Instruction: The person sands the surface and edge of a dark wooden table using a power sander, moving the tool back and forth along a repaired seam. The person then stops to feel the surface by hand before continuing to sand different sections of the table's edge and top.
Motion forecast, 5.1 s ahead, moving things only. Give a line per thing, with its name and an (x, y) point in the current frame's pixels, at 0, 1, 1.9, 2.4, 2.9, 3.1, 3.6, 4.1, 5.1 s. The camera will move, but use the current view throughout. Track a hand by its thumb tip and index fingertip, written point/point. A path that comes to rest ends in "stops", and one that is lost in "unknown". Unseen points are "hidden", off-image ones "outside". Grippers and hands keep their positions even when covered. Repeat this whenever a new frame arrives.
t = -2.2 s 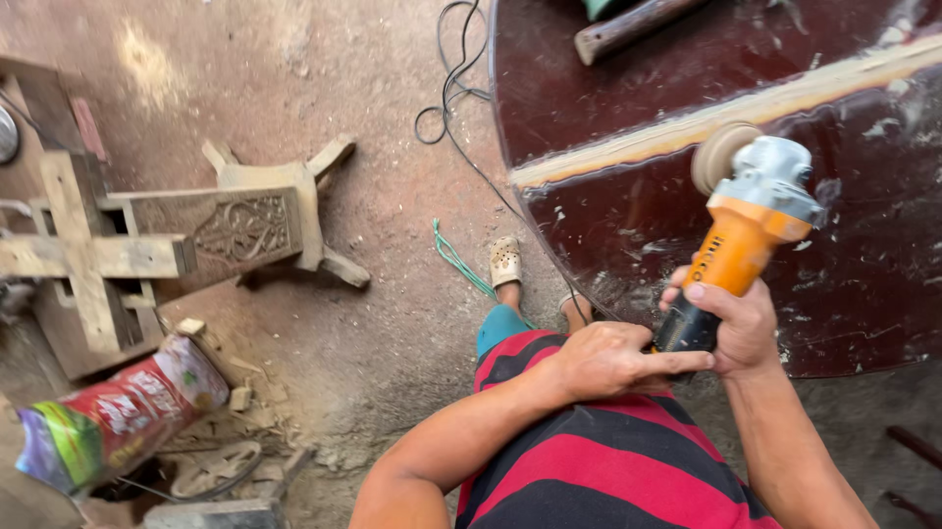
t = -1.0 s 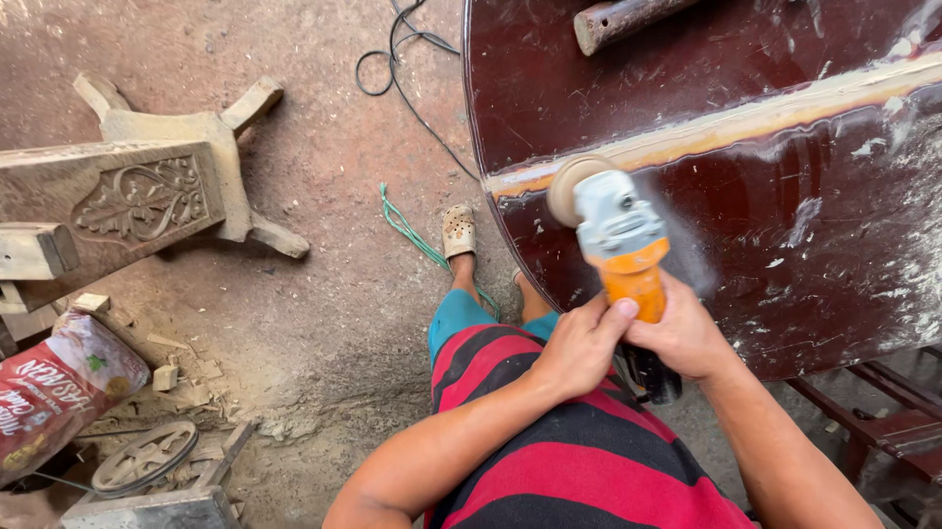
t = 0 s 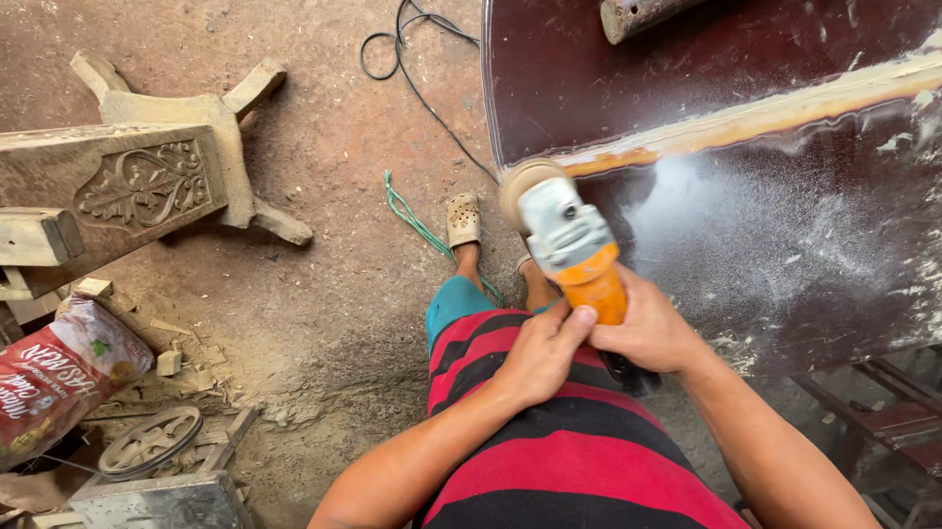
orange angle grinder with sanding disc: (584, 270) (573, 276) (669, 255) (615, 266) (634, 263) (654, 259) (613, 266) (765, 229) (739, 228)
left hand: (587, 310)/(592, 297) (519, 25)/outside (512, 31)/outside (509, 26)/outside (508, 25)/outside (511, 23)/outside (509, 26)/outside (504, 19)/outside (492, 6)/outside
right hand: (586, 329)/(578, 279) (578, 341)/(588, 292) (645, 312)/(649, 276) (611, 326)/(624, 278) (628, 322)/(635, 272) (642, 315)/(647, 269) (616, 329)/(628, 286) (732, 284)/(732, 255) (715, 290)/(716, 248)

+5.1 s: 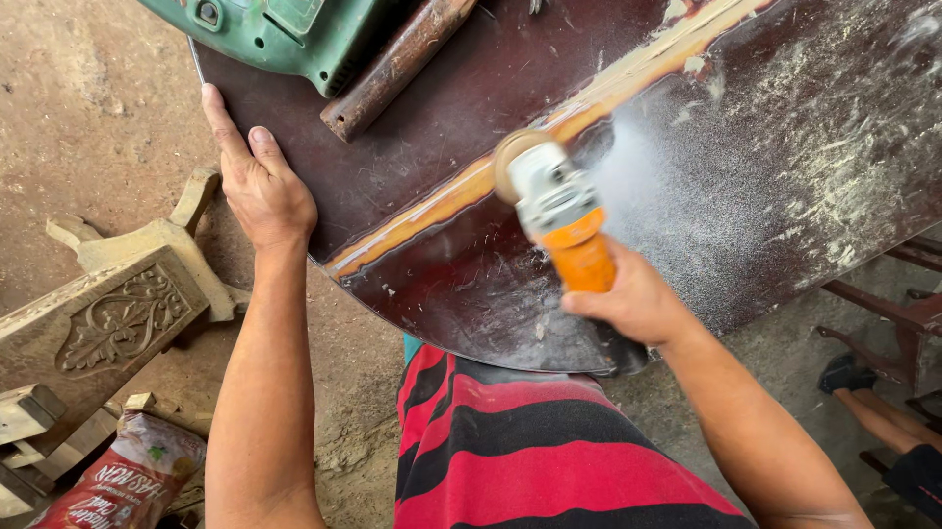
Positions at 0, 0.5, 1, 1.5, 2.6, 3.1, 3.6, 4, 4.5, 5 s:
orange angle grinder with sanding disc: (574, 240) (531, 265) (587, 237) (705, 165) (637, 191) (611, 219) (648, 200) (670, 192) (489, 301) (431, 324)
left hand: (256, 130)/(200, 86) (257, 127)/(201, 83) (257, 130)/(203, 88) (252, 138)/(200, 93) (251, 137)/(194, 91) (251, 137)/(195, 92) (249, 141)/(194, 95) (254, 133)/(198, 92) (281, 135)/(250, 100) (299, 131)/(292, 107)
right hand: (564, 308)/(563, 262) (543, 323)/(547, 271) (582, 294)/(584, 258) (678, 227)/(678, 195) (631, 252)/(624, 203) (619, 283)/(619, 236) (639, 264)/(637, 226) (653, 252)/(652, 218) (484, 361)/(484, 318) (419, 387)/(430, 340)

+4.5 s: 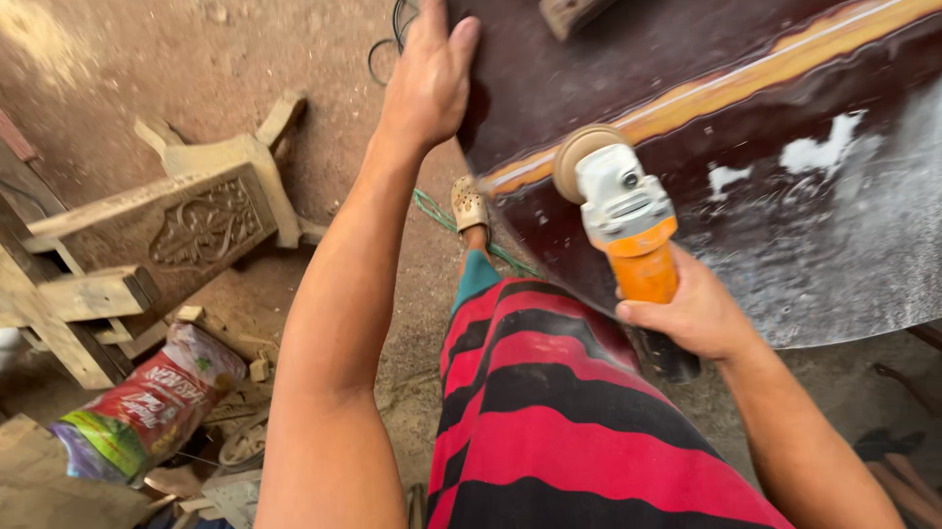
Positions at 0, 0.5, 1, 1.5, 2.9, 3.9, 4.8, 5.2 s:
orange angle grinder with sanding disc: (639, 250) (572, 263) (599, 259) (563, 279) (576, 260) (862, 297) (418, 411) (357, 356)
left hand: (462, 23)/outside (482, 22)/outside (489, 11)/outside (475, 36)/outside (475, 21)/outside (653, 384)/(694, 395) (480, 188)/(559, 173) (475, 175)/(514, 190)
right hand: (623, 313)/(625, 268) (549, 326)/(562, 282) (580, 319)/(589, 271) (562, 338)/(566, 279) (579, 324)/(589, 279) (779, 328)/(778, 293) (390, 387)/(399, 373) (324, 317)/(351, 320)

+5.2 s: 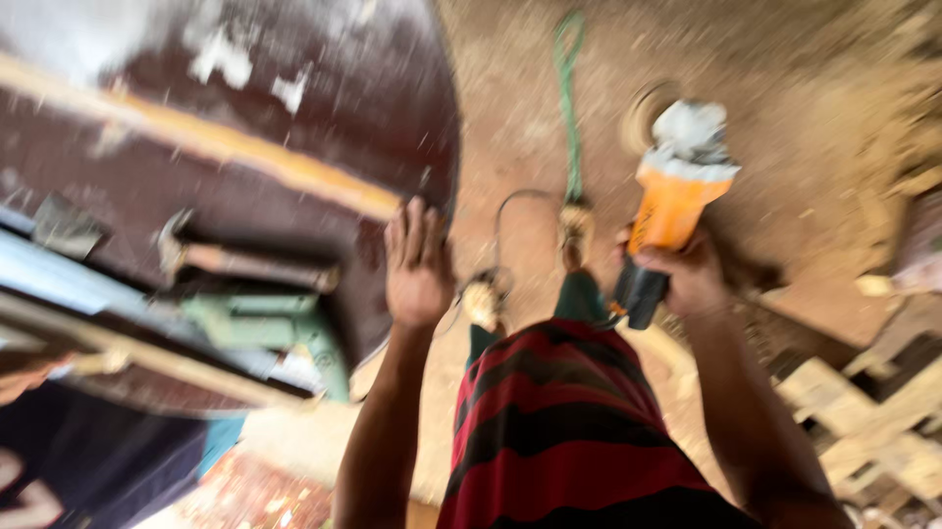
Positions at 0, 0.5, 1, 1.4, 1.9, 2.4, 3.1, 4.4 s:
orange angle grinder with sanding disc: (671, 203) (561, 267) (526, 292) (491, 310) (482, 317) (481, 317) (490, 314) (468, 305)
left hand: (447, 243)/(431, 211) (526, 398)/(551, 353) (417, 284)/(421, 269) (355, 144)/(317, 105) (358, 141)/(319, 102) (356, 143)/(316, 102) stops
right hand: (644, 260)/(638, 232) (540, 297)/(529, 284) (504, 328)/(499, 308) (472, 354)/(473, 334) (458, 363)/(462, 338) (458, 362)/(463, 337) (469, 353)/(466, 332) (467, 343)/(445, 311)

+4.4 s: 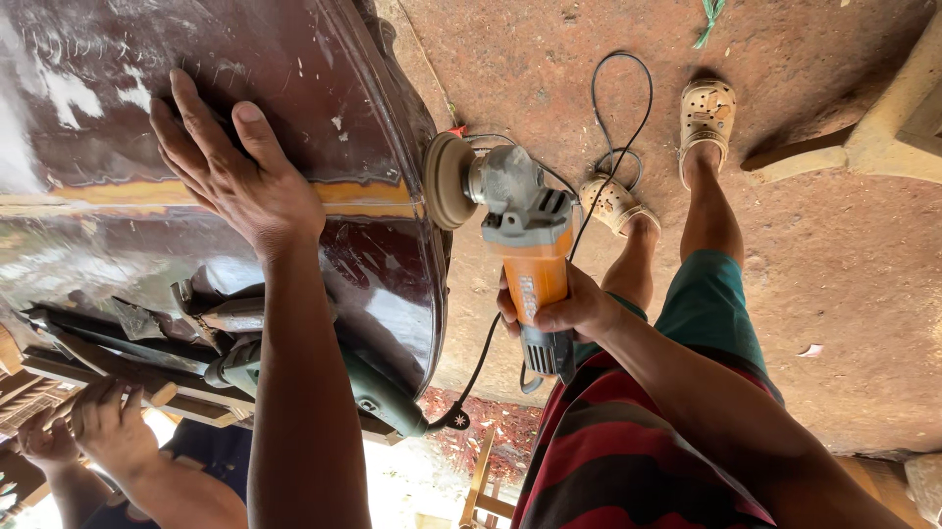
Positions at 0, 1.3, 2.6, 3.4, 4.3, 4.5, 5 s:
orange angle grinder with sanding disc: (531, 264) (602, 236) (532, 247) (539, 242) (534, 253) (529, 255) (525, 245)
right hand: (542, 326)/(504, 282) (603, 298)/(572, 246) (568, 252)/(529, 288) (578, 253)/(535, 290) (570, 266)/(530, 298) (565, 271)/(525, 304) (562, 255)/(522, 290)

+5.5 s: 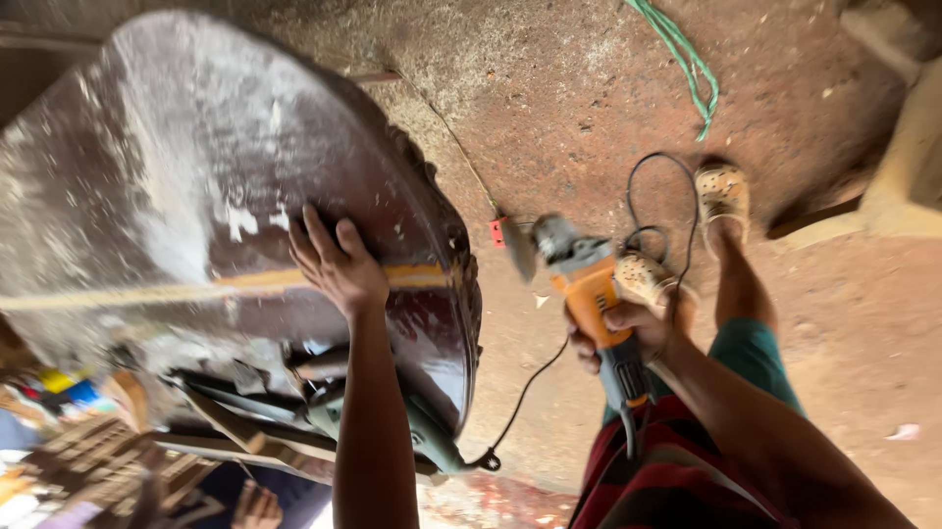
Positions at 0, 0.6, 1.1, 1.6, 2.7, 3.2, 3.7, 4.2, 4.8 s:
orange angle grinder with sanding disc: (590, 297) (617, 240) outside outside (397, 134) (374, 137) (276, 114) outside outside
left hand: (337, 220)/(301, 209) (490, 348)/(460, 334) (739, 82)/(721, 15) (489, 238)/(432, 262) (478, 312)/(457, 386) (479, 314)/(460, 383) (428, 239)/(431, 307) (306, 209)/(330, 273) (195, 103)/(219, 131)
right hand: (615, 323)/(576, 326) (613, 286)/(600, 264) outside outside (393, 106)/(392, 145) (374, 115)/(375, 138) (308, 86)/(313, 99) outside outside

